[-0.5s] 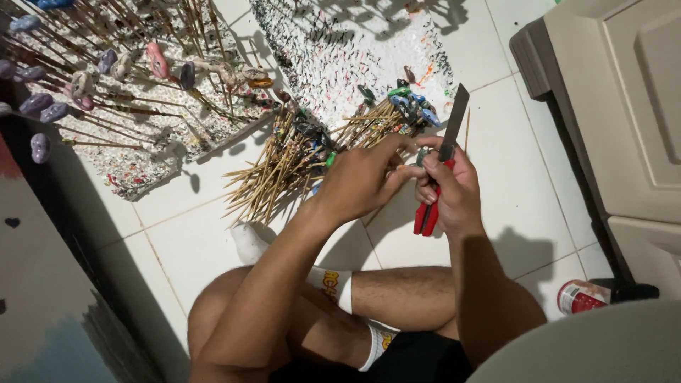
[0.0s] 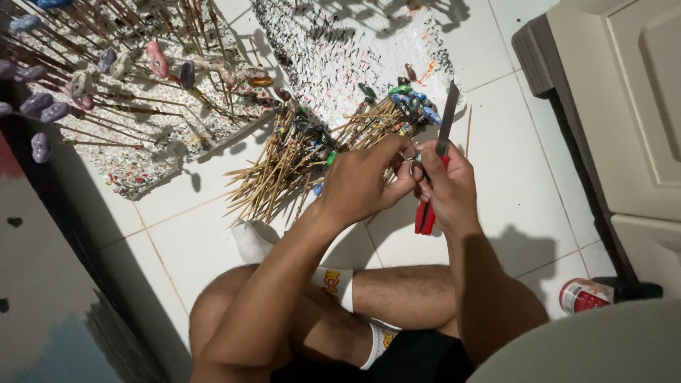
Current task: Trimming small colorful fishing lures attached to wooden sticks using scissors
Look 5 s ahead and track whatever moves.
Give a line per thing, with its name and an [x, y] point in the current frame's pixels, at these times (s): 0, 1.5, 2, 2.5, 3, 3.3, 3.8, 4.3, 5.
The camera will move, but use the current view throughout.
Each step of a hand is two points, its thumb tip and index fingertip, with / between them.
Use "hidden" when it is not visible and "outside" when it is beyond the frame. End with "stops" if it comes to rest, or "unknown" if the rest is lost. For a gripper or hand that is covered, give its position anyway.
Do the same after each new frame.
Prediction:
red-handled utility knife: [438, 164] [421, 176] [416, 185] [417, 181] [419, 174] [437, 171] [443, 163] [457, 143] [473, 137]
small dark green fishing lure: [417, 157] [406, 131] [404, 126] [407, 132] [410, 140] [417, 148] [425, 149] hidden hidden
left hand: [402, 170]/[405, 152] [390, 148]/[385, 139] [385, 142]/[381, 137] [394, 149]/[388, 144] [396, 152]/[396, 140] [397, 154]/[400, 141] [407, 162]/[405, 152] [402, 156]/[403, 139] [394, 145]/[386, 120]
right hand: [427, 149]/[418, 147] [424, 171]/[422, 131] [415, 175]/[410, 138] [421, 168]/[416, 133] [421, 159]/[422, 125] [440, 153]/[435, 125] [435, 149]/[425, 145] [440, 130]/[437, 120] [443, 132]/[458, 107]

